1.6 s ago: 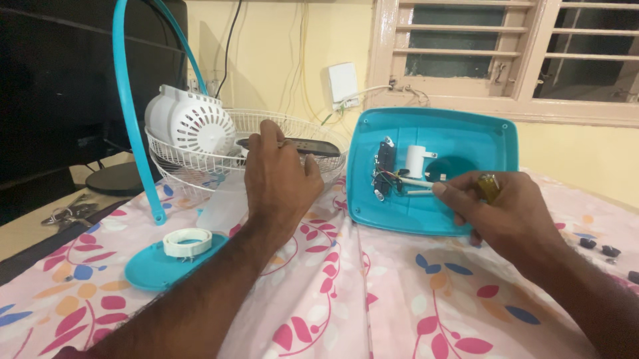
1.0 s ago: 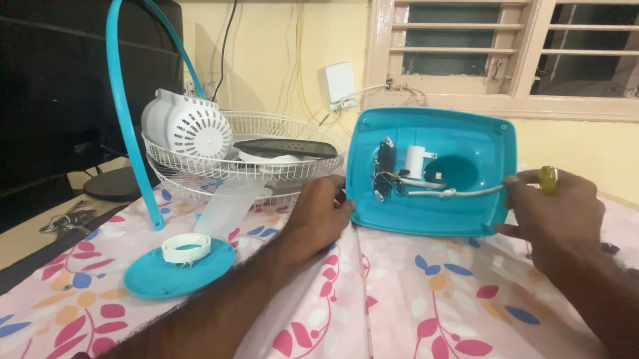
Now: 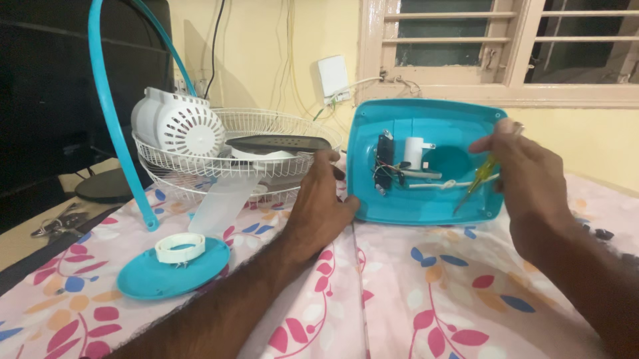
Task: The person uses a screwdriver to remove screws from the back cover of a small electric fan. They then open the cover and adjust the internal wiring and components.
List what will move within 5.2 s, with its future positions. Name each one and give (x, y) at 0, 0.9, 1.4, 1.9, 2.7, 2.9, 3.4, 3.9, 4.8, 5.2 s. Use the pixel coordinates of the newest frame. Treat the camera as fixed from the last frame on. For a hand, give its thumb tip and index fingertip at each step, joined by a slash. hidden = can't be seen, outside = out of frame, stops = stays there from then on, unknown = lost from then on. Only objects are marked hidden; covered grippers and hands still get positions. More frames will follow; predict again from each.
yellow-handled screwdriver: (484, 173) (405, 223) (398, 212) (400, 218) (404, 219) (404, 219) (404, 218) (404, 217) (400, 213) (397, 211)
left hand: (352, 198)/(336, 156) (371, 207)/(370, 192) (370, 209)/(382, 208) (368, 209)/(373, 198) (372, 211)/(375, 198) stops
right hand: (508, 127)/(479, 155) (404, 228)/(412, 226) (402, 207)/(414, 230) (399, 211)/(403, 231) (403, 214)/(409, 232) (403, 212)/(408, 233) (402, 213)/(410, 235) (405, 217)/(412, 236) (402, 212)/(410, 228) (396, 211)/(413, 231)

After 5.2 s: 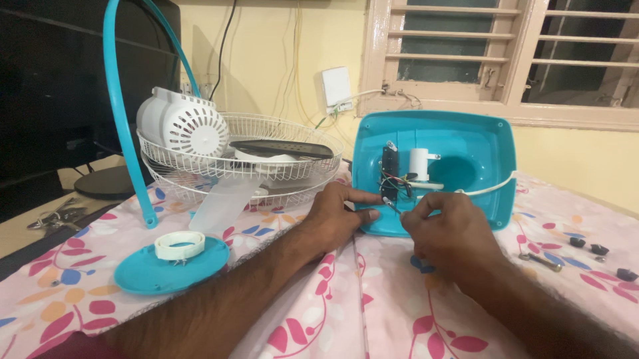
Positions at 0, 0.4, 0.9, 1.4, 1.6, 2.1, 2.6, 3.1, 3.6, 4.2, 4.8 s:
yellow-handled screwdriver: (399, 212) (395, 215) (402, 212) (399, 212) (399, 213) (398, 209) (402, 215) (403, 212) (415, 233) (404, 215) (415, 241)
right hand: (399, 212)/(414, 233) (400, 219)/(413, 225) (409, 215)/(419, 235) (410, 217)/(418, 235) (405, 218)/(418, 233) (415, 218)/(409, 215) (408, 215)/(405, 236) (411, 222)/(418, 229) (404, 225)/(408, 231) (407, 225)/(415, 235) (404, 224)/(391, 230)

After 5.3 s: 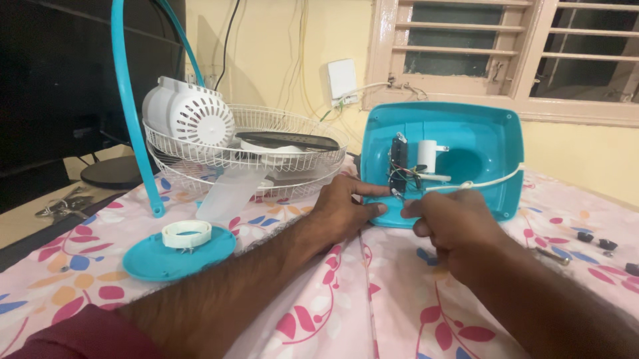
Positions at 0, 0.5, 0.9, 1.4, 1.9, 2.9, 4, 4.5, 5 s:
yellow-handled screwdriver: (405, 203) (412, 205) (407, 203) (409, 205) (419, 230) (410, 203) (407, 203) (413, 214) (414, 218)
right hand: (418, 207)/(407, 212) (408, 215)/(410, 211) (420, 209)/(411, 220) (414, 217)/(415, 217) (416, 215)/(404, 218) (406, 204)/(410, 204) (413, 207)/(424, 215) (434, 229)/(425, 237) (426, 226)/(406, 232)

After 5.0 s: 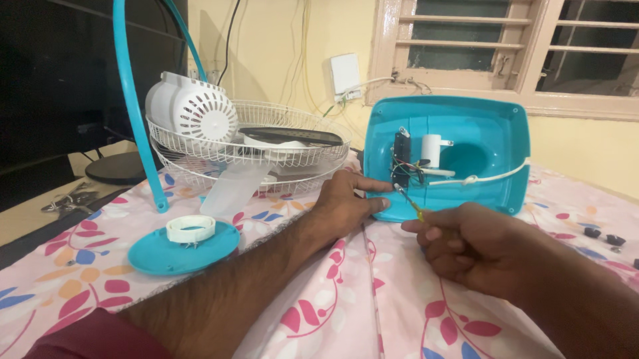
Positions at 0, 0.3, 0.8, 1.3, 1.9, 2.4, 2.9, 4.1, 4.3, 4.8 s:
yellow-handled screwdriver: (420, 214) (418, 211) (424, 207) (432, 223) (423, 204) (414, 200) (411, 197) (435, 229) (431, 229) (434, 225)
right hand: (432, 223)/(412, 229) (436, 227)/(418, 219) (429, 215)/(434, 230) (427, 217)/(425, 236) (424, 204)/(428, 209) (418, 208)/(411, 217) (426, 221)/(426, 215) (439, 220)/(432, 224) (442, 223)/(434, 227) (428, 208)/(421, 217)

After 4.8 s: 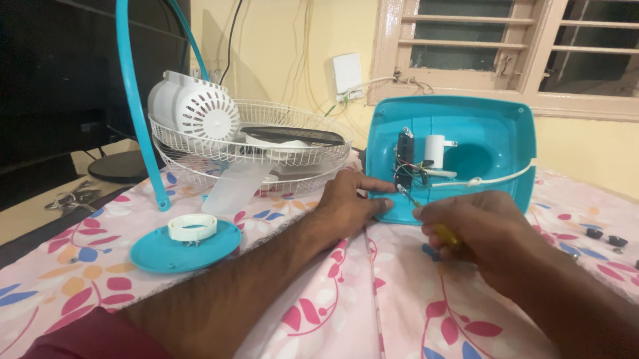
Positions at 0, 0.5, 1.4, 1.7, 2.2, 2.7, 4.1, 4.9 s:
yellow-handled screwdriver: (435, 225) (421, 206) (415, 200) (418, 199) (417, 203) stops
right hand: (429, 209)/(422, 217) (422, 216)/(420, 199) (421, 201)/(425, 217) (426, 202)/(431, 209) (418, 211)/(415, 221) (421, 210)/(426, 221) (410, 205)/(398, 211) (430, 214)/(421, 224)

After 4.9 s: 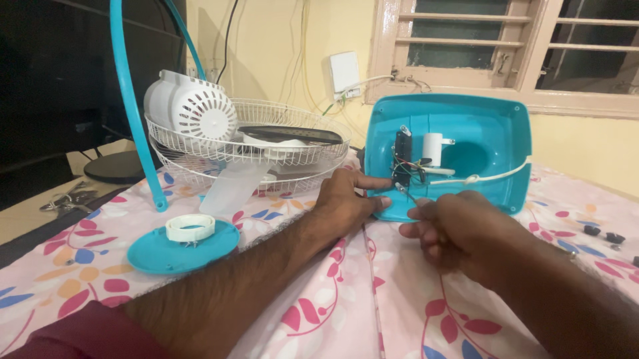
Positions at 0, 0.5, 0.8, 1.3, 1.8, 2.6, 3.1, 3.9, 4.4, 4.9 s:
yellow-handled screwdriver: (415, 203) (422, 199) (414, 196) (408, 197) (416, 194) (417, 200) (416, 196) (422, 197) (409, 192) (408, 190)
right hand: (427, 211)/(418, 221) (420, 198)/(428, 209) (427, 196)/(429, 206) (413, 198)/(427, 193) (419, 195)/(419, 204) (422, 204)/(430, 219) (422, 195)/(431, 212) (418, 211)/(422, 193) (414, 189)/(425, 200) (431, 208)/(420, 208)

